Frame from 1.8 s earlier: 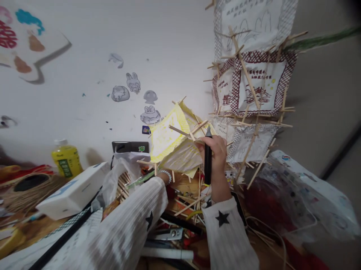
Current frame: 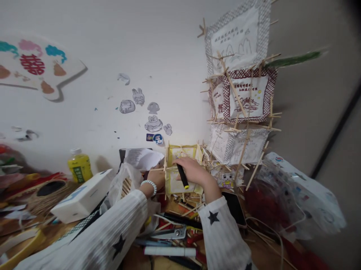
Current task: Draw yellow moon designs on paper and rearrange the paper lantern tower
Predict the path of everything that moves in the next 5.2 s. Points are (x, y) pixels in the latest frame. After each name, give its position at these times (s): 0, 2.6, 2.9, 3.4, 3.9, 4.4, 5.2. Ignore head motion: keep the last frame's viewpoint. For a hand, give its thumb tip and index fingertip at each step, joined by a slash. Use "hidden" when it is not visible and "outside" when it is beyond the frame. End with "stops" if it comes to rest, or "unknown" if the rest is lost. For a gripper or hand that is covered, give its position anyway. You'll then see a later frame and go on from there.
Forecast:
yellow-bordered paper lantern: (184, 170) (156, 178) stops
black marker with yellow tip: (182, 175) hidden hidden hidden hidden (144, 183) (116, 125)
gray-bordered lantern with mountain drawing: (238, 41) hidden hidden (187, 133) (185, 136) (181, 134) (181, 134)

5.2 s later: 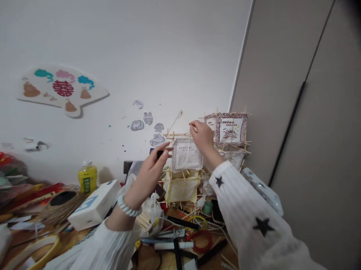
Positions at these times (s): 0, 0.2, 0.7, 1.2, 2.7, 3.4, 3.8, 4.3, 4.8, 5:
black marker with yellow tip: (160, 154) (159, 183) (152, 199) (157, 205) (157, 206) (158, 207) (159, 207) (160, 204) (158, 200) (160, 200)
maroon-bordered paper lantern: (227, 129) (227, 129) (224, 128) (227, 122) (190, 115) (193, 114) stops
gray-bordered lantern with boat drawing: (232, 159) (232, 159) (232, 159) (232, 159) (232, 159) (222, 161) (225, 153) (238, 152) (253, 159) (266, 182)
left hand: (168, 152)/(170, 146) (165, 180)/(170, 179) (160, 196)/(162, 196) (165, 201)/(168, 201) (164, 203)/(166, 203) (168, 204)/(169, 203) (167, 205)/(169, 204) (168, 202)/(170, 199) (167, 197)/(167, 202) (169, 197)/(172, 200)
right hand: (192, 128)/(188, 128) (199, 133)/(197, 131) (213, 120)/(219, 114) (223, 111)/(224, 107) (190, 97)/(193, 86) (219, 149)/(222, 151) (229, 137)/(227, 141) (239, 129)/(239, 135) (264, 126)/(268, 132) (277, 134)/(281, 142)

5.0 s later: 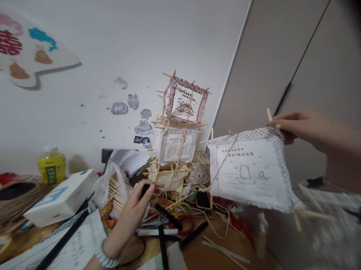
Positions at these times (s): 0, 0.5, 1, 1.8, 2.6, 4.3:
black marker with yellow tip: (145, 190) (138, 188) (133, 186) hidden (133, 185) hidden
gray-bordered lantern with boat drawing: (252, 170) (188, 218) (169, 220) stops
lantern with cartoon and blossom drawings: (199, 174) (199, 174) (199, 174) (204, 167) (206, 170) (202, 170)
left hand: (156, 186)/(158, 189) (154, 183)/(157, 177) (144, 181)/(141, 182) unknown
right hand: (266, 126)/(269, 133) (200, 205)/(200, 219) (205, 168)/(204, 163) (205, 159)/(204, 160) (201, 161)/(206, 161) (194, 160)/(198, 160)

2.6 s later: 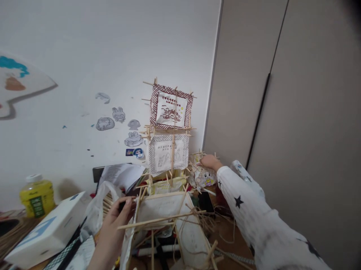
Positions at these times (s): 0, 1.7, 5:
black marker with yellow tip: (122, 206) hidden (139, 182)
left hand: (136, 200)/(134, 200) (145, 173)/(144, 176) (147, 177)/(148, 181)
right hand: (198, 165)/(203, 163) (190, 166)/(194, 164) unknown

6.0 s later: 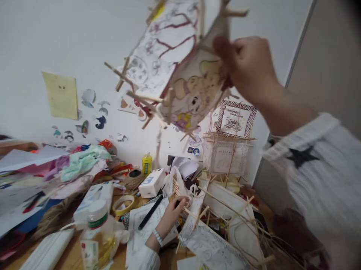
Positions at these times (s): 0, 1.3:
black marker with yellow tip: (177, 203) (180, 211)
left hand: (187, 198)/(189, 200) (188, 207)/(190, 208)

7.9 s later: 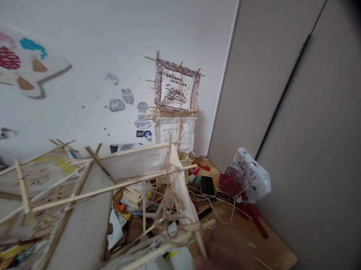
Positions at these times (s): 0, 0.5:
gray-bordered lantern with boat drawing: (133, 210) (175, 218)
right hand: (205, 255)/(195, 238) outside/(171, 238)

